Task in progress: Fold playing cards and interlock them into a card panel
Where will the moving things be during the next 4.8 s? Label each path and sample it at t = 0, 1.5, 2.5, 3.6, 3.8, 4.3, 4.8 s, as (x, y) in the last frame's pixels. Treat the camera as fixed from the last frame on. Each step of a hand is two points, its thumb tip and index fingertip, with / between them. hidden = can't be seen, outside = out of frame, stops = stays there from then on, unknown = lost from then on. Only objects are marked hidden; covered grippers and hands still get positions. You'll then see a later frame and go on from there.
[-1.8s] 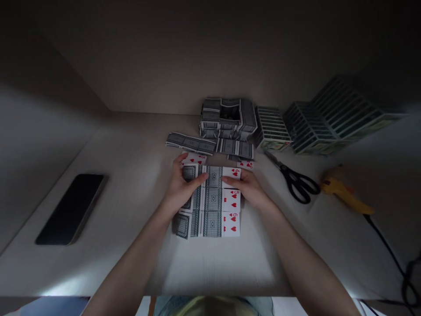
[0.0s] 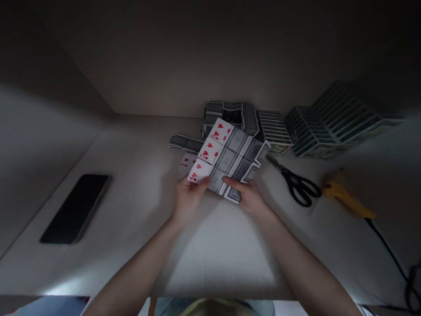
interlocked playing card panel: (228, 162) (231, 162) (230, 165) (231, 163) (231, 165) (229, 163) (215, 172)
left hand: (211, 178)/(209, 173) (199, 169)/(210, 168) (212, 178)/(213, 177) (210, 181)/(203, 198) (213, 184)/(204, 199) (217, 188)/(209, 200) (203, 172)/(200, 166)
right hand: (226, 181)/(229, 166) (229, 181)/(232, 165) (226, 185)/(228, 167) (226, 181)/(230, 163) (226, 181)/(229, 165) (230, 183)/(227, 165) (228, 197)/(218, 179)

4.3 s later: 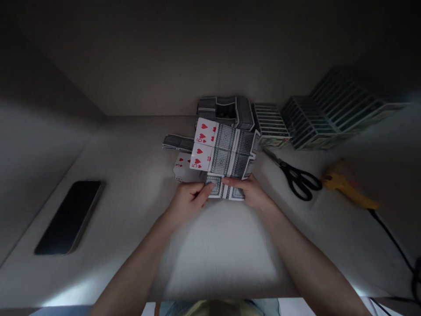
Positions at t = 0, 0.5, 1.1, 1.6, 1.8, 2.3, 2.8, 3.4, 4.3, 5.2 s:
interlocked playing card panel: (224, 161) (209, 172) (216, 176) (217, 182) (218, 187) (218, 187) (217, 187) (218, 185) (217, 183) (220, 182)
left hand: (213, 188)/(205, 201) (197, 172)/(195, 166) (202, 178)/(201, 174) (209, 186)/(214, 179) (207, 188)/(217, 183) (208, 187)/(214, 186) (208, 185)/(210, 186) (208, 182)/(209, 182) (207, 178)/(207, 185) (210, 184)/(204, 188)
right hand: (225, 182)/(222, 163) (224, 198)/(214, 179) (221, 181)/(220, 166) (223, 189)/(218, 173) (222, 190)/(218, 175) (221, 189)/(219, 173) (221, 188)/(218, 173) (220, 187)/(218, 170) (215, 188)/(217, 169) (218, 184)/(219, 167)

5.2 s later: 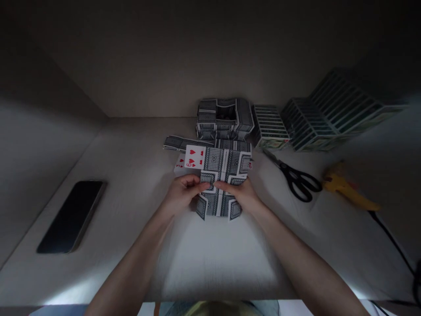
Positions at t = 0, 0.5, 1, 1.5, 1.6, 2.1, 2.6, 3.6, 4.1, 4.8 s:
interlocked playing card panel: (220, 183) (218, 184) (221, 183) (220, 186) (218, 188) (218, 186) (221, 184) (212, 196) (220, 204) (221, 221)
left hand: (210, 185)/(204, 189) (210, 188)/(211, 190) (205, 189)/(210, 189) (208, 191)/(208, 193) (207, 193)/(206, 197) (204, 175)/(203, 180) (211, 186)/(202, 208) (195, 172)/(195, 169) (183, 166)/(203, 172) (208, 185)/(217, 176)
right hand: (218, 185)/(219, 168) (216, 185)/(219, 168) (219, 185)/(221, 168) (216, 187)/(218, 170) (216, 188)/(218, 170) (217, 186)/(217, 171) (220, 184)/(220, 167) (238, 169)/(220, 171) (224, 181)/(222, 172) (219, 190)/(217, 185)

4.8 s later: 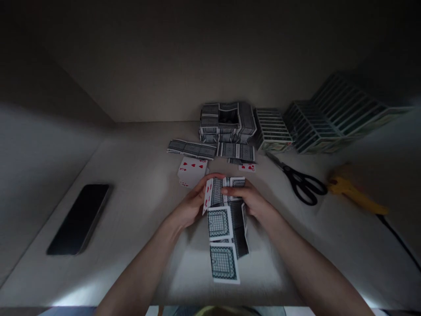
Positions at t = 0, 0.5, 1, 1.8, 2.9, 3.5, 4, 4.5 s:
interlocked playing card panel: (225, 225) (227, 229) (225, 231) (224, 219) (225, 212) stops
left hand: (212, 188)/(220, 179) (208, 194)/(212, 191) (207, 196)/(207, 195) (210, 188)/(214, 187) (209, 189)/(217, 188) (209, 191)/(215, 188) (210, 189)/(213, 188) (210, 190)/(210, 192)
right hand: (223, 193)/(220, 188) (220, 198)/(218, 192) (219, 200)/(216, 195) (223, 192)/(220, 185) (225, 187)/(224, 180) stops

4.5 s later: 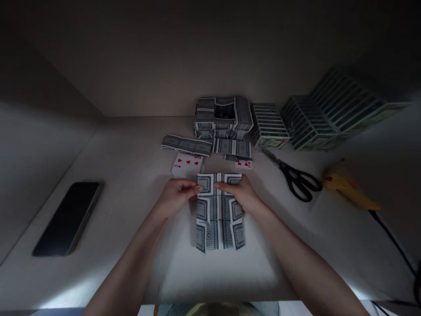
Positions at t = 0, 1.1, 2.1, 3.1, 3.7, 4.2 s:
interlocked playing card panel: (219, 210) (221, 211) (218, 206) (213, 198) (216, 203) (218, 204)
left hand: (205, 188)/(205, 190) (206, 181)/(200, 186) (206, 180)/(205, 193) (197, 178)/(196, 165) (198, 182)/(205, 172) (208, 188)/(213, 171)
right hand: (218, 185)/(217, 177) (217, 187)/(215, 180) (219, 181)/(221, 172) (224, 172)/(223, 166) (224, 174)/(220, 168) (228, 172)/(225, 169)

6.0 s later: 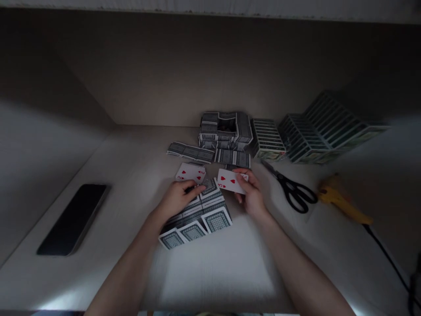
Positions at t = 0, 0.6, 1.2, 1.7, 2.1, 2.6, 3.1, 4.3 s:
interlocked playing card panel: (197, 214) (195, 213) (196, 216) (196, 217) (196, 217) (195, 218) (196, 221) (200, 201)
three of hearts card: (232, 181) (236, 181) (233, 188) (231, 191) (228, 191) (226, 192) (224, 195) (233, 184)
left hand: (203, 189)/(198, 196) (202, 190)/(195, 194) (204, 193)/(198, 196) (206, 196)/(203, 195) (205, 196)/(202, 197) (206, 195)/(202, 197) (208, 195)/(205, 195) (191, 175)/(191, 180)
right hand: (240, 175)/(236, 172) (242, 175)/(237, 173) (235, 179)/(231, 179) (232, 183)/(226, 182) (230, 182)/(226, 183) (228, 183)/(224, 184) (223, 187)/(219, 188) (238, 177)/(235, 172)

